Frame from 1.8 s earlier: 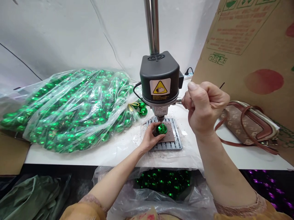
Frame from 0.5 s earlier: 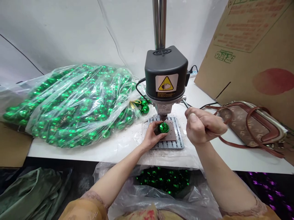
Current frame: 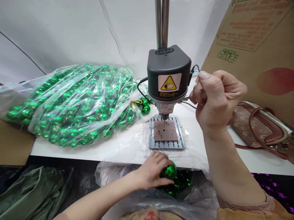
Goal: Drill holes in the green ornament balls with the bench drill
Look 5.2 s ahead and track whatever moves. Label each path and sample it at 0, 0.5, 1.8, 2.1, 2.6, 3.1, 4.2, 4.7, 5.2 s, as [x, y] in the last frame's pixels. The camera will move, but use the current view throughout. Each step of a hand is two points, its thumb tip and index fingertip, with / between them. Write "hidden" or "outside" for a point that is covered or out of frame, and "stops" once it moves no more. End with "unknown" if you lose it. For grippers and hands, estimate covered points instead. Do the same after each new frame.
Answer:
drill press feed lever: [192, 98] [191, 98] [192, 100] [190, 102] [190, 104] [189, 106] [189, 94] stops
shiny green ornament ball: [146, 109] [148, 108] [166, 128] [166, 127] [166, 127] [166, 127] hidden hidden hidden
shiny green ornament ball: hidden hidden hidden hidden hidden hidden hidden [148, 110] [158, 122]
left hand: [173, 183]/[175, 164] [149, 112]/[151, 109] [168, 132]/[164, 123] [168, 132]/[164, 122] [168, 133]/[163, 123] [168, 132]/[163, 123] [148, 116]/[150, 114] [149, 109]/[148, 105] [159, 123]/[157, 116]
right hand: [201, 74]/[208, 99] [201, 75]/[207, 100] [203, 80]/[209, 104] [202, 95]/[209, 117] [196, 109]/[206, 125] [193, 117]/[204, 130] [198, 63]/[205, 85] [199, 63]/[206, 88] [201, 62]/[208, 86]

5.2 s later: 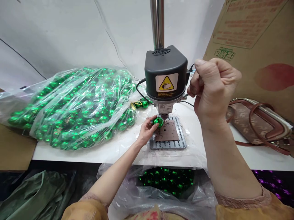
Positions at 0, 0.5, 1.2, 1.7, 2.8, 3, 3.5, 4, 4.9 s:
drill press feed lever: [188, 94] [189, 94] [189, 96] [188, 101] [188, 101] [189, 94] [187, 93] [188, 93] [189, 95]
shiny green ornament ball: [158, 122] [164, 125] [166, 127] [166, 127] [166, 127] [164, 131] hidden hidden hidden
shiny green ornament ball: [145, 104] [145, 104] [145, 104] [145, 104] [145, 104] [145, 104] [145, 104] [151, 111] [165, 126]
left hand: [159, 123]/[157, 116] [166, 130]/[161, 119] [169, 132]/[163, 122] [169, 132]/[163, 123] [169, 131]/[164, 122] [170, 136]/[163, 129] [150, 115]/[151, 113] unknown
right hand: [197, 61]/[205, 84] [198, 57]/[205, 85] [198, 69]/[206, 94] [199, 98]/[208, 118] [196, 96]/[204, 117] [194, 65]/[204, 88] [195, 64]/[203, 87] [196, 64]/[204, 88] [202, 63]/[206, 90]

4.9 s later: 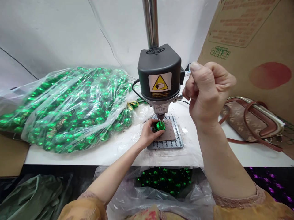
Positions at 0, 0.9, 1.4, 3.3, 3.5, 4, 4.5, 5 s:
drill press feed lever: [184, 95] [183, 99] [183, 102] [181, 93] [182, 94] stops
shiny green ornament ball: hidden hidden hidden hidden [143, 113] [151, 124] [158, 124] [162, 127]
left hand: [164, 130]/[158, 121] [167, 133]/[161, 122] [166, 133]/[161, 122] [147, 105]/[143, 105] [145, 112]/[144, 108] [153, 123]/[151, 119] [161, 127]/[157, 120] [166, 132]/[161, 122]
right hand: [195, 62]/[200, 90] [193, 96]/[204, 116] [189, 110]/[201, 124] [191, 66]/[198, 91] [191, 66]/[198, 91] [192, 67]/[199, 92] [192, 65]/[200, 92] [195, 71]/[194, 92]

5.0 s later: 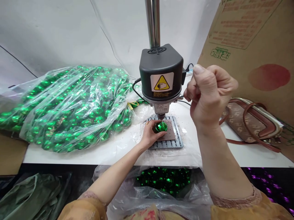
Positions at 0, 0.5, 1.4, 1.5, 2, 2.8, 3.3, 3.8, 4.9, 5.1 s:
drill press feed lever: [185, 95] [183, 99] [184, 103] [184, 103] [185, 96] [183, 93] [183, 92] [183, 92] [183, 94] [183, 97]
shiny green ornament ball: [162, 127] [162, 127] [162, 127] [162, 127] [162, 127] [143, 138] [141, 145] [145, 141] [162, 127] [162, 127]
left hand: [166, 132]/[161, 122] [166, 132]/[161, 122] [166, 132]/[160, 122] [166, 132]/[160, 122] [166, 132]/[160, 122] [148, 144]/[142, 141] [148, 153]/[137, 148] [150, 146]/[140, 136] [168, 133]/[161, 123] [168, 133]/[161, 123]
right hand: [197, 71]/[196, 93] [197, 86]/[206, 110] [189, 113]/[202, 126] [189, 114]/[201, 126] [189, 75]/[201, 97] [189, 56]/[197, 75] [191, 60]/[194, 78] [191, 58]/[196, 79] [193, 61]/[199, 85] [195, 74]/[200, 99]

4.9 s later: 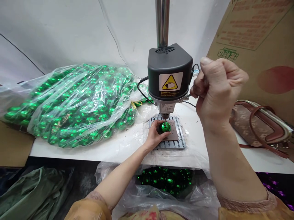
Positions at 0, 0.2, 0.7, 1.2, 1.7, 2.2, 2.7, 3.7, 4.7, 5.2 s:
drill press feed lever: [191, 94] [191, 97] [190, 103] [189, 105] [190, 92] [189, 90] [189, 90] [191, 94] [192, 96] [189, 101]
shiny green ornament ball: [165, 127] [165, 127] [165, 127] [165, 127] [168, 161] hidden hidden hidden hidden hidden
shiny green ornament ball: hidden hidden hidden hidden hidden hidden [143, 102] [160, 124] [165, 127] [165, 127]
left hand: [171, 133]/[164, 123] [171, 133]/[164, 122] [170, 132]/[164, 123] [170, 132]/[164, 123] [175, 172]/[173, 155] [145, 106]/[147, 106] [147, 106]/[147, 103] [162, 127]/[161, 119] [169, 131]/[163, 122] [169, 131]/[164, 122]
right hand: [203, 61]/[208, 85] [205, 74]/[208, 100] [200, 107]/[209, 124] [194, 118]/[205, 131] [200, 58]/[206, 81] [201, 60]/[204, 81] [201, 59]/[205, 84] [204, 60]/[210, 86] [204, 67]/[209, 95] [202, 99]/[211, 117]

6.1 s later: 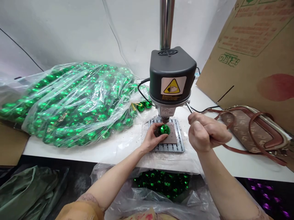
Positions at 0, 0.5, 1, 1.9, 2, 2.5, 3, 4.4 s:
drill press feed lever: [190, 109] [193, 99] [191, 99] [194, 101] stops
shiny green ornament ball: [164, 130] [167, 161] hidden hidden hidden hidden hidden hidden
shiny green ornament ball: [141, 107] [141, 107] [141, 105] [158, 123] [159, 124] [165, 128] stops
left hand: [167, 134]/[163, 125] [175, 169]/[167, 154] [142, 111]/[146, 108] [158, 123]/[157, 117] [160, 124]/[157, 119] [165, 132]/[161, 121] [168, 135]/[163, 124] [167, 133]/[161, 125]
right hand: [194, 124]/[205, 137] [207, 75]/[213, 99] [206, 76]/[211, 101] [209, 77]/[212, 103] [210, 77]/[213, 103] [211, 78]/[212, 105] [211, 80]/[214, 107] [205, 85]/[211, 110]

